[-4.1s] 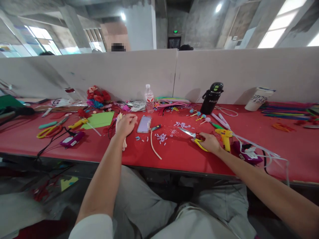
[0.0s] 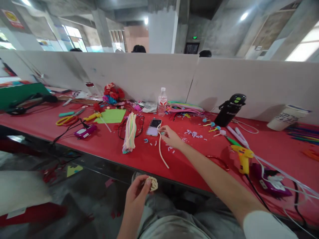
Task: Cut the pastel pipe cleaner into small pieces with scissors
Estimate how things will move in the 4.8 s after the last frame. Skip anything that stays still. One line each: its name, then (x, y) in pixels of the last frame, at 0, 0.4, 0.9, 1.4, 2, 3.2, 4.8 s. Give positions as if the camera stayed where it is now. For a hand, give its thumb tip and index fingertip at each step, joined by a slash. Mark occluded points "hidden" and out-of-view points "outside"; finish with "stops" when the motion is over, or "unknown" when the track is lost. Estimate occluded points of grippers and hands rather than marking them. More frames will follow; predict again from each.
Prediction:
crumpled beige tissue: (153, 184) (151, 197) (151, 192) (154, 190) (163, 189) (215, 218) (233, 213)
single cream pipe cleaner: (160, 149) (157, 152) (148, 150) (147, 149) (150, 148) stops
left hand: (152, 182)/(152, 181) (149, 190)/(150, 191) (150, 187)/(150, 187) (156, 192)/(152, 184) (166, 194)/(162, 186) (207, 209)/(210, 199) outside/(214, 218)
right hand: (162, 138)/(159, 134) (163, 129)/(162, 125) (160, 132)/(157, 130) (159, 137)/(155, 133) (169, 168)/(167, 162) (220, 208)/(217, 208) (257, 207)/(242, 205)

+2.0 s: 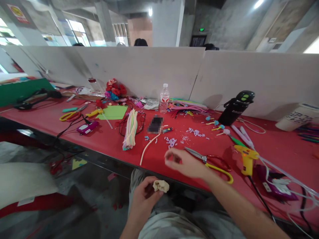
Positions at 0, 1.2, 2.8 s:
crumpled beige tissue: (161, 186) (212, 219) (231, 217)
left hand: (163, 191)/(160, 183) (204, 210)/(208, 199) outside/(211, 219)
right hand: (167, 166)/(166, 160) (218, 210)/(214, 210) (258, 213)/(242, 209)

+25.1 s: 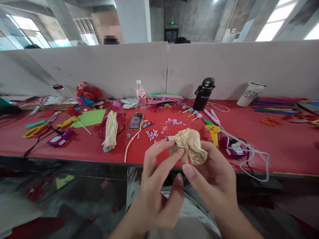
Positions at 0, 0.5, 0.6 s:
crumpled beige tissue: (188, 146) (181, 171) (178, 163)
left hand: (181, 183)/(185, 157) (165, 169)/(164, 160) (166, 164)/(165, 156)
right hand: (184, 168)/(189, 146) (180, 183)/(178, 169) (178, 171)/(175, 161)

